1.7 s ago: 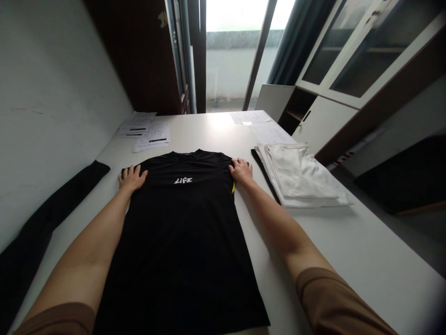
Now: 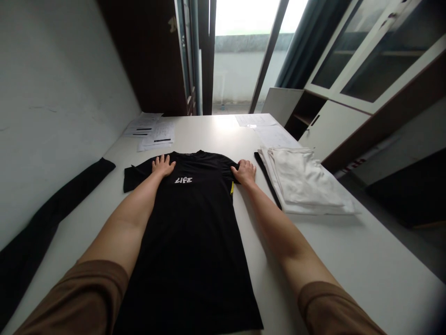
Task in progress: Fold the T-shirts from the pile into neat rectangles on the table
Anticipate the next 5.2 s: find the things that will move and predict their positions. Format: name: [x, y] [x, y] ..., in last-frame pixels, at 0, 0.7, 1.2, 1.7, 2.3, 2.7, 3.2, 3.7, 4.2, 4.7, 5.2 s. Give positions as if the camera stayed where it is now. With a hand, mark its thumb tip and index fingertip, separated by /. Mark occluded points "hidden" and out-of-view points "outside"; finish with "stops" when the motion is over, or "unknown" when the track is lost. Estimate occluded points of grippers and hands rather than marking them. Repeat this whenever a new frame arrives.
black printed T-shirt: [190, 226] [184, 222] [180, 227] [168, 228] [160, 227] [161, 225] [161, 223] [160, 222] [159, 224] [159, 224] [163, 222]
left hand: [174, 161]/[167, 156] [248, 282]/[252, 278] [251, 308]/[250, 304] [207, 303]/[204, 304] [184, 304]/[177, 307] [179, 303]/[181, 292] [168, 299]/[173, 301] [168, 296]/[175, 297] [168, 298]/[176, 298] [171, 307]/[176, 305] [173, 297]/[176, 297]
right hand: [233, 166]/[238, 164] [229, 162]/[233, 155] [221, 157]/[220, 156] [207, 149]/[205, 149] [184, 151]/[181, 152] [180, 154]/[179, 153] [170, 165]/[172, 166] [173, 156]/[173, 156] [168, 169]/[165, 165] [167, 164]/[164, 163] [208, 152]/[203, 149]

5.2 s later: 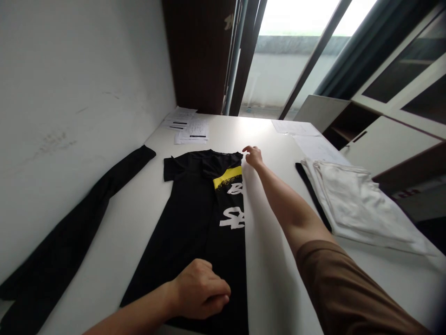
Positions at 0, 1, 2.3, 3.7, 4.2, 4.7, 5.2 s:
left hand: [224, 298]/[225, 299] [231, 317]/[249, 289] [229, 310]/[244, 291] [231, 318]/[228, 312] [237, 334]/[233, 314] [217, 280]/[230, 257] [164, 209]/[161, 209]
right hand: [248, 155]/[242, 151] [241, 154]/[239, 153] [216, 161]/[215, 161] [218, 162]/[220, 157] [220, 159]/[221, 154] [209, 170]/[210, 161] [211, 169]/[210, 163]

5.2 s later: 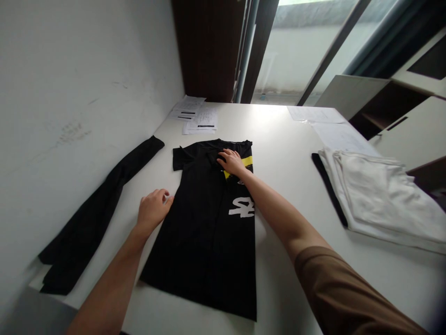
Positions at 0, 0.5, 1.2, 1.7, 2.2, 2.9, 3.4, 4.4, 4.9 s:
black printed T-shirt: [213, 210] [209, 216] [214, 214] [226, 215] [228, 211] [225, 209] [227, 208] stops
left hand: [172, 198]/[170, 198] [181, 211]/[177, 203] [187, 227]/[187, 216] [207, 267]/[215, 248] [234, 290]/[248, 273] [233, 253]/[236, 249] stops
right hand: [218, 160]/[218, 155] [172, 156]/[173, 155] [198, 139]/[198, 141] [242, 142]/[242, 147] [247, 155]/[252, 148] [225, 148]/[222, 147] [216, 143]/[217, 140] [217, 143]/[215, 141] [218, 141]/[217, 138]

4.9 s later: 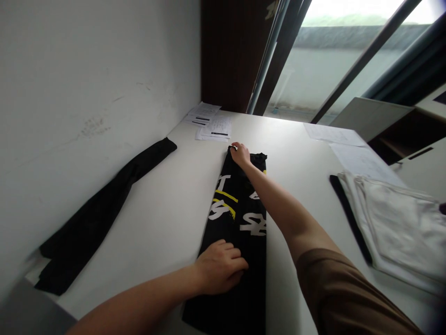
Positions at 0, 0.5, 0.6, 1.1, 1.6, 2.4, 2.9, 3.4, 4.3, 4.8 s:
black printed T-shirt: [236, 219] [236, 218] [236, 218] [237, 218] [236, 218] [236, 219] [236, 217] [236, 218] [237, 226] [238, 233]
left hand: [240, 274]/[244, 270] [241, 273]/[245, 270] [241, 273]/[245, 270] [240, 273]/[245, 269] [240, 273]/[245, 269] [241, 273]/[245, 269] [240, 273]/[244, 269] [241, 273]/[244, 270] [236, 262]/[243, 257] [240, 277]/[250, 256]
right hand: [232, 149]/[232, 146] [224, 162]/[226, 157] [223, 160]/[226, 156] [230, 150]/[233, 148] [230, 147]/[231, 146] [231, 150]/[228, 144] [233, 149]/[228, 146] [223, 163]/[224, 156] [269, 187]/[268, 176] [278, 264]/[267, 246]

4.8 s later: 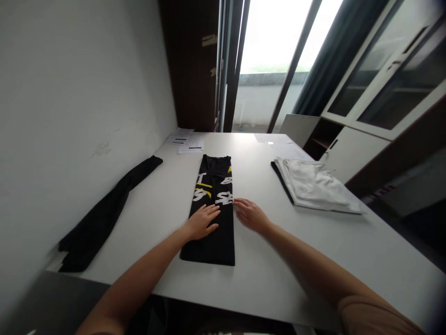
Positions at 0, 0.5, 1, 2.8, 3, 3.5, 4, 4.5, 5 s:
black printed T-shirt: [212, 200] [212, 205] [212, 205] [227, 203] [224, 202] [230, 249] [235, 251] [230, 243] [228, 239]
left hand: [217, 226]/[222, 212] [210, 210]/[211, 202] [219, 198]/[220, 188] unknown
right hand: [239, 213]/[231, 205] [219, 274]/[207, 255] [224, 263]/[215, 256] [242, 238]/[233, 224] [236, 242]/[231, 232] [256, 308]/[260, 302] [249, 219]/[243, 221] [240, 199]/[240, 199] [240, 198]/[240, 197]

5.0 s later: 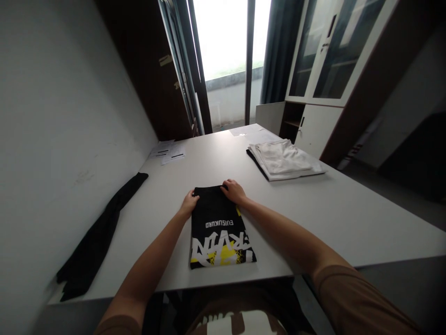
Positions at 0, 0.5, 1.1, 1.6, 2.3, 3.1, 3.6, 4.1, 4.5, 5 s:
black printed T-shirt: [220, 227] [221, 230] [220, 228] [221, 227] [220, 227] [215, 214] [217, 209] [215, 203] [218, 200] [217, 197]
left hand: [201, 197]/[200, 190] [210, 207]/[209, 196] [203, 203]/[200, 194] [200, 202]/[197, 194] [202, 209]/[204, 203] [194, 200]/[197, 199] [200, 208]/[203, 202] [198, 202]/[201, 200] [213, 211]/[213, 202] [231, 232]/[237, 217]
right hand: [222, 188]/[222, 187] [216, 195]/[212, 193] [216, 198]/[215, 191] [223, 191]/[226, 185] [223, 197]/[225, 187] [224, 192]/[220, 192] [228, 198]/[223, 196] [228, 189]/[224, 189] [230, 186]/[227, 186] [230, 188]/[227, 186]

